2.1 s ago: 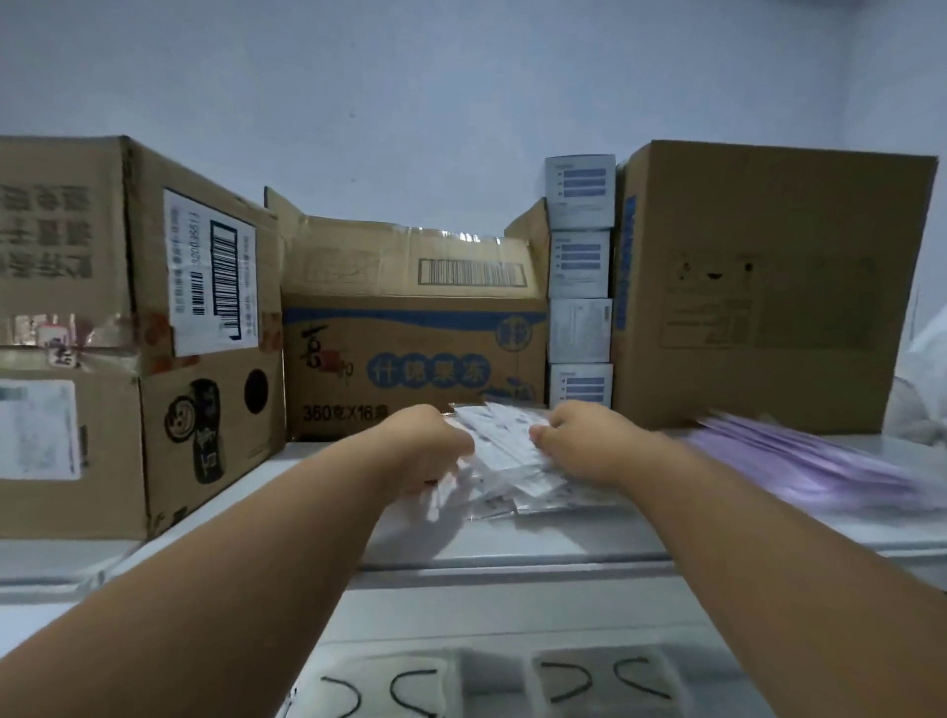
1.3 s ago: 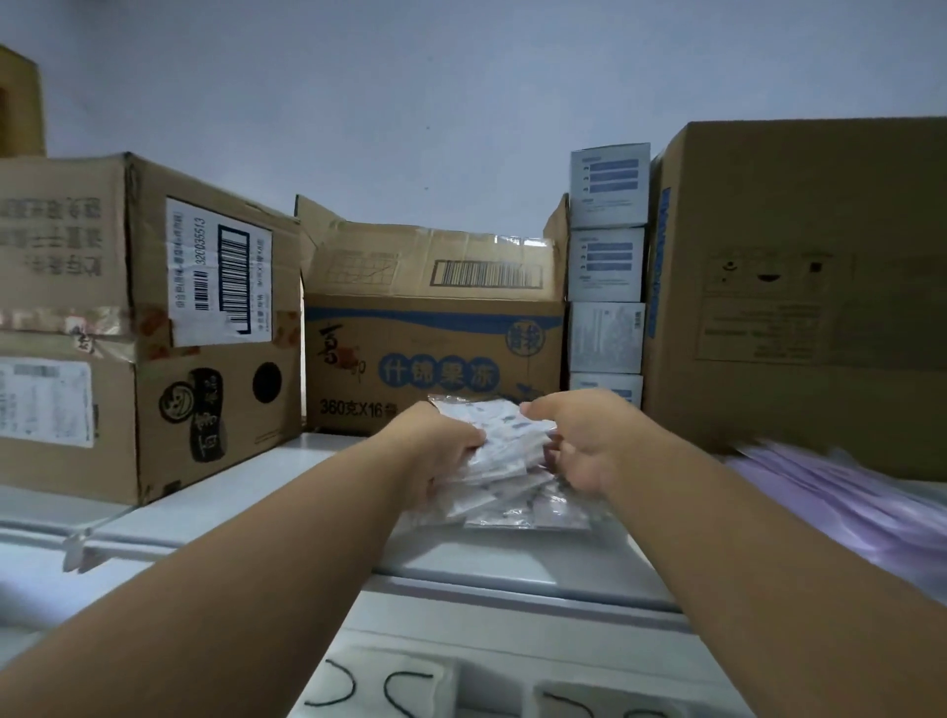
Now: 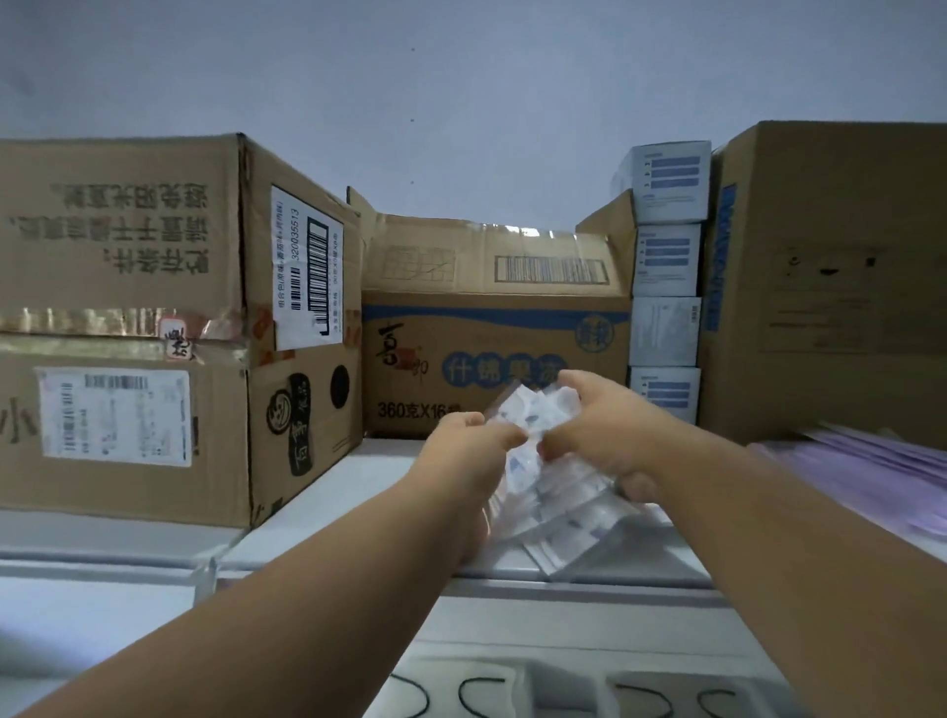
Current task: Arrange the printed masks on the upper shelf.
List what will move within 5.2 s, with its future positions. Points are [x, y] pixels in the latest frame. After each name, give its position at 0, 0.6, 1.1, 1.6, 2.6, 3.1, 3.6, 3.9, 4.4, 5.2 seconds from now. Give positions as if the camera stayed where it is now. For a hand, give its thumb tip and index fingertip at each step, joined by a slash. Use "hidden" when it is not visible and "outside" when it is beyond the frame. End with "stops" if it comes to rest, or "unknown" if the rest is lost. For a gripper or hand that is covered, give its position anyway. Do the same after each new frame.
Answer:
stack of printed white masks: [536, 466] [443, 401] [455, 406] [463, 388] [468, 450] [451, 448] stops
bunch of printed white masks: [589, 536] [589, 536] [589, 536] [589, 536] [589, 536] [589, 536] [648, 475] [703, 456] [677, 460] [680, 461]
left hand: [527, 429]/[490, 415] [468, 392]/[466, 366] [473, 408]/[466, 382] [435, 355]/[413, 335] unknown
right hand: [534, 451]/[552, 367] [446, 411]/[479, 355] [477, 447]/[473, 436] [525, 414]/[528, 384] [513, 442]/[507, 435] [525, 412]/[530, 406] [645, 441]/[682, 458] [674, 411]/[702, 432] [675, 450]/[708, 455] [711, 415]/[719, 424]

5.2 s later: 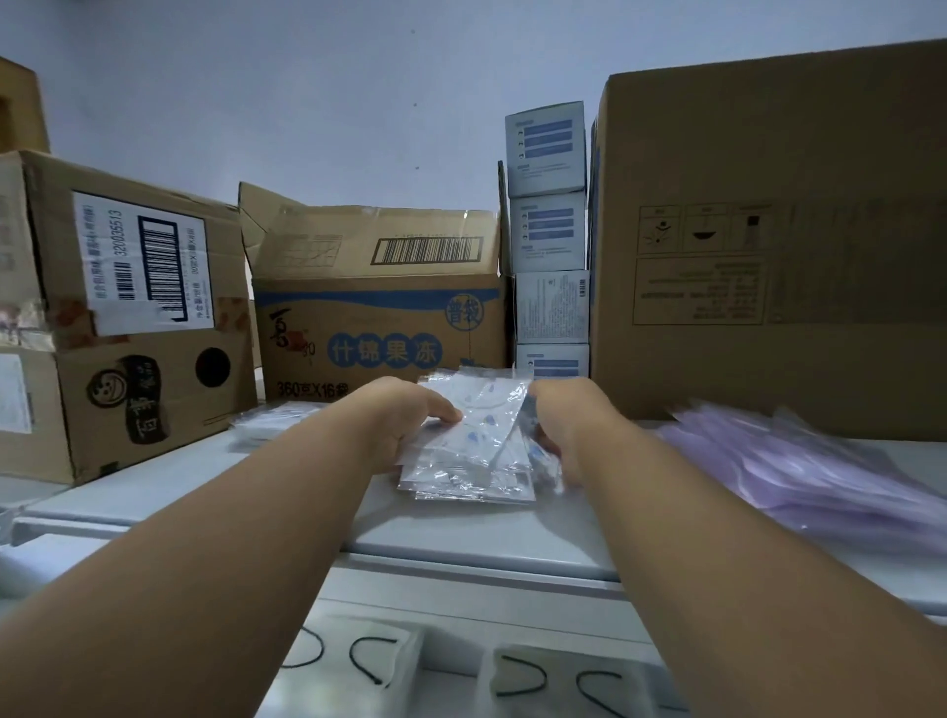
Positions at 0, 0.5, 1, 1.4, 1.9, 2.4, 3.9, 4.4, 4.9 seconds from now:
bunch of printed white masks: [473, 437] [459, 368] [431, 379] [344, 367] [288, 436] [286, 363] [312, 395] stops
small bunch of printed white masks: hidden hidden hidden [496, 453] [496, 453] [496, 453] [496, 453] [505, 447] [491, 378]
left hand: [457, 428]/[445, 427] [466, 363]/[434, 319] [443, 371]/[422, 340] [309, 356]/[297, 340] [259, 424]/[270, 394] [252, 337]/[247, 324] [382, 413]/[401, 422] unknown
right hand: [532, 392]/[530, 401] [478, 330]/[515, 350] [448, 378]/[453, 374] [418, 394]/[435, 364] [360, 412]/[374, 396] [348, 340]/[376, 337] [467, 411]/[467, 431] [526, 434]/[528, 438] [494, 400]/[495, 402]

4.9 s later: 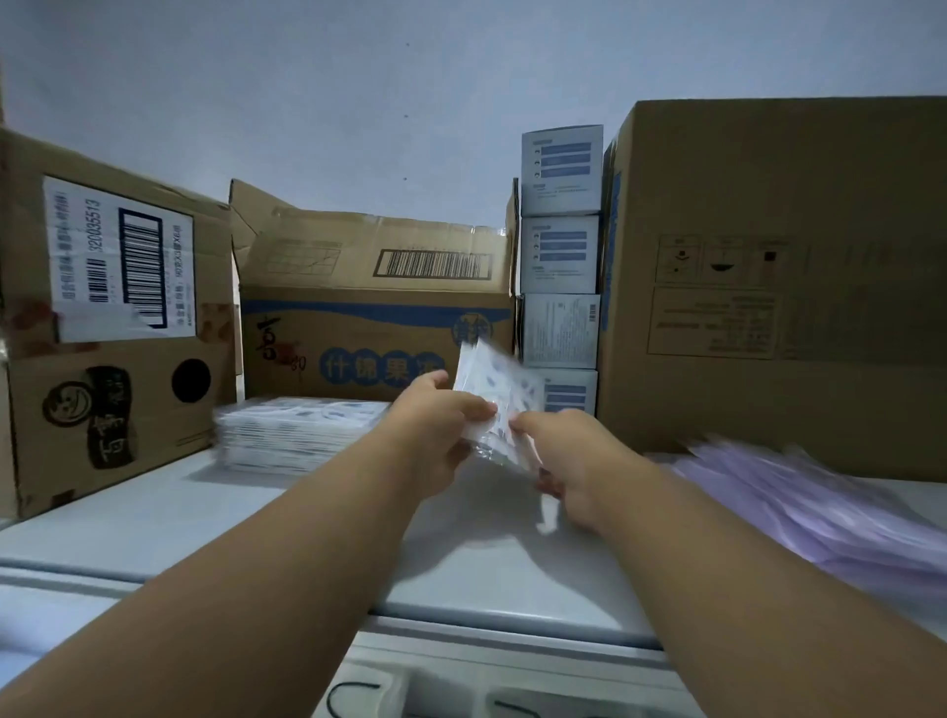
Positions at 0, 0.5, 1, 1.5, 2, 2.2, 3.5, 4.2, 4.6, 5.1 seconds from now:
stack of printed white masks: [296, 438] [296, 438] [296, 438] [296, 438] [296, 438] [296, 438] [262, 431] [250, 433] [264, 428] [246, 411]
small bunch of printed white masks: [499, 403] [429, 398] [433, 462] [421, 457] [329, 365] [347, 393] hidden hidden hidden hidden
left hand: [500, 416]/[476, 388] [408, 366]/[404, 345] [331, 458]/[328, 406] [334, 460]/[335, 444] [227, 340]/[234, 343] [252, 366]/[254, 389] [260, 377]/[244, 381] [231, 363]/[251, 401] [246, 409]/[236, 418] [233, 446]/[266, 387]
right hand: [510, 430]/[511, 432] [471, 417]/[483, 399] [470, 415]/[480, 390] [481, 458]/[466, 440] [369, 359]/[377, 344] [379, 387]/[380, 384] [323, 464]/[351, 420] [317, 469]/[347, 440] [362, 418]/[370, 428] [312, 418]/[335, 406]

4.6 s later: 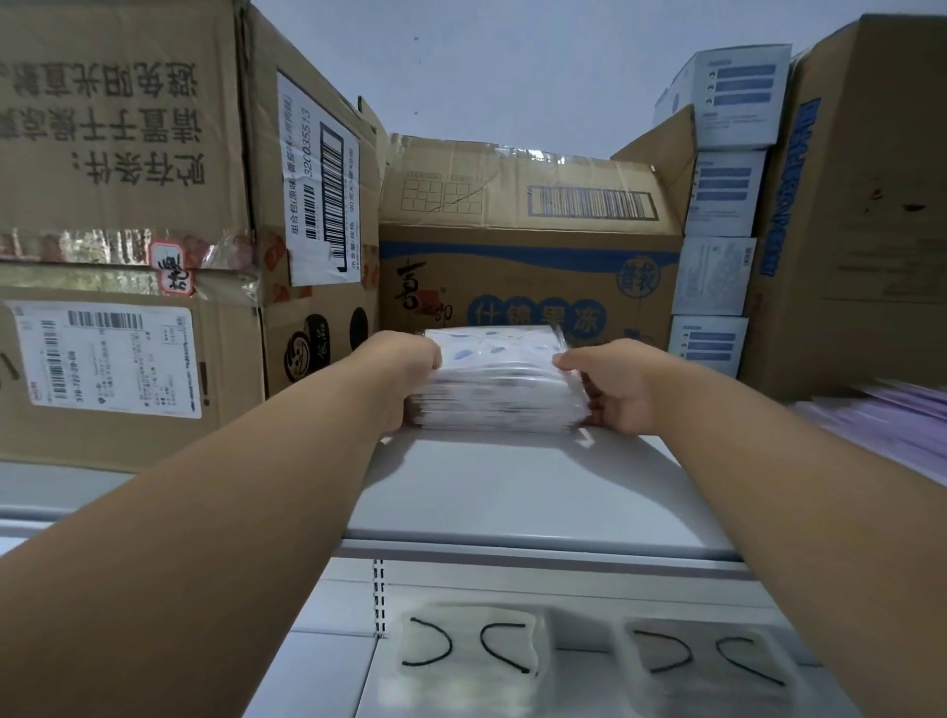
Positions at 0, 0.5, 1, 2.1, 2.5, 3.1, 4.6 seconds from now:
stack of printed white masks: [496, 380] [519, 360] [525, 376] [513, 371] [502, 383] [502, 392] [491, 383]
left hand: [432, 361]/[422, 371] [452, 400]/[462, 337] [496, 400]/[438, 297] [475, 359]/[434, 343] [451, 353]/[407, 331] [471, 354]/[501, 349] [397, 301]/[426, 340]
right hand: [553, 369]/[562, 379] [555, 369]/[538, 356] [561, 390]/[539, 328] [546, 354]/[553, 364] [533, 361]/[561, 375] [544, 353]/[531, 365] [608, 309]/[539, 365]

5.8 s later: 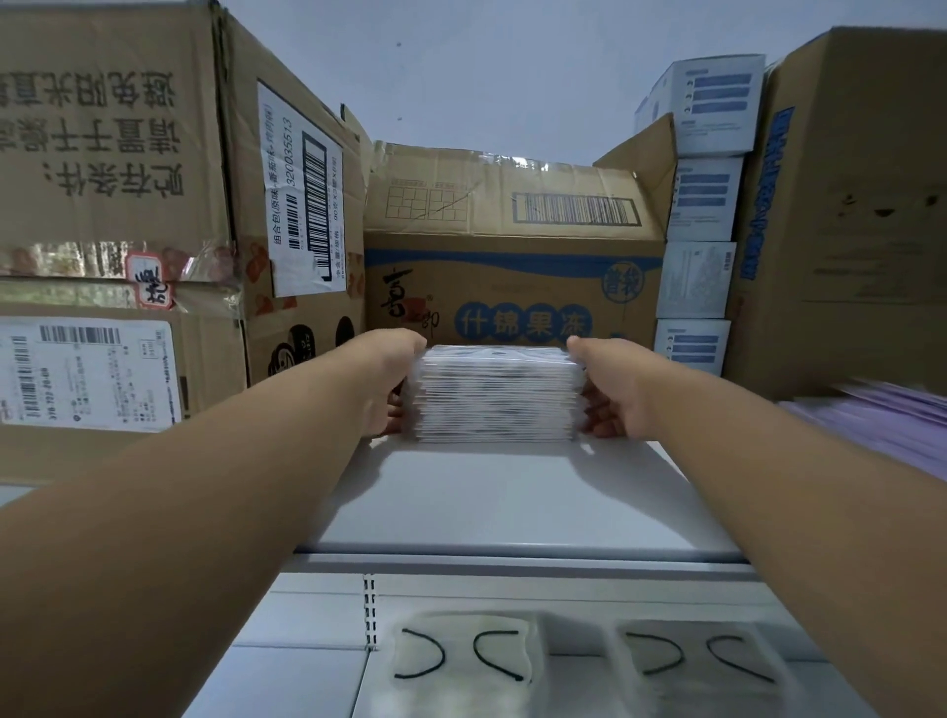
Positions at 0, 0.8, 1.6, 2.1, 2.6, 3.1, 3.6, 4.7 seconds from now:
stack of printed white masks: [494, 394] [507, 376] [503, 417] [497, 407] [496, 414] [500, 415] [495, 409] [489, 393]
left hand: [421, 349]/[429, 377] [445, 421]/[439, 339] [473, 438]/[433, 335] [454, 438]/[428, 352] [456, 438]/[459, 380] [454, 430]/[459, 384] [468, 421]/[430, 359] [446, 351]/[467, 311]
right hand: [563, 347]/[568, 387] [535, 365]/[526, 359] [546, 427]/[550, 334] [549, 390]/[540, 369] [530, 413]/[503, 378] [547, 427]/[518, 386] [537, 432]/[501, 380] [512, 367]/[561, 365]

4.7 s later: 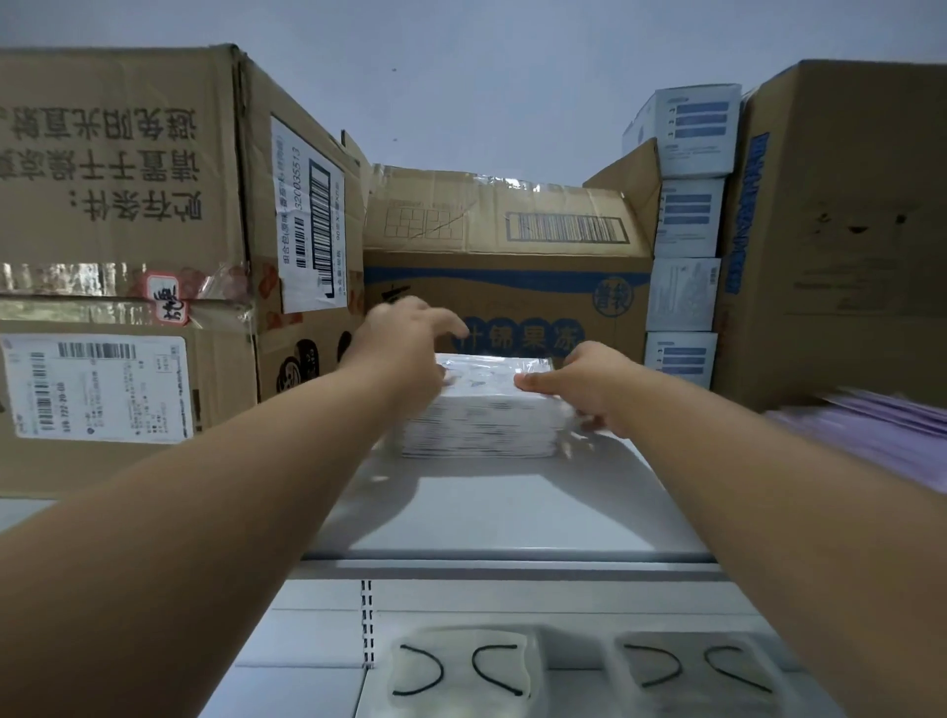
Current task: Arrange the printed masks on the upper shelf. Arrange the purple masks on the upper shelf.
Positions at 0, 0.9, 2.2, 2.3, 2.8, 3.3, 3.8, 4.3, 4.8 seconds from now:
stack of printed white masks: [485, 406] [517, 410] stops
bunch of purple masks: [873, 435] [873, 435] outside outside outside outside outside [917, 445] [922, 405]
left hand: [444, 364]/[464, 326] [495, 349]/[531, 341] [914, 385]/[881, 413] [904, 389]/[885, 416] [913, 395]/[867, 378] outside/[933, 310] [821, 312]/[733, 289] [743, 459]/[681, 437] [716, 404]/[684, 379]
right hand: [508, 380]/[555, 378] [566, 332]/[554, 327] outside/[930, 424] outside outside outside/[932, 333] [860, 362]/[843, 345] [845, 437]/[810, 413] [879, 401]/[862, 395]

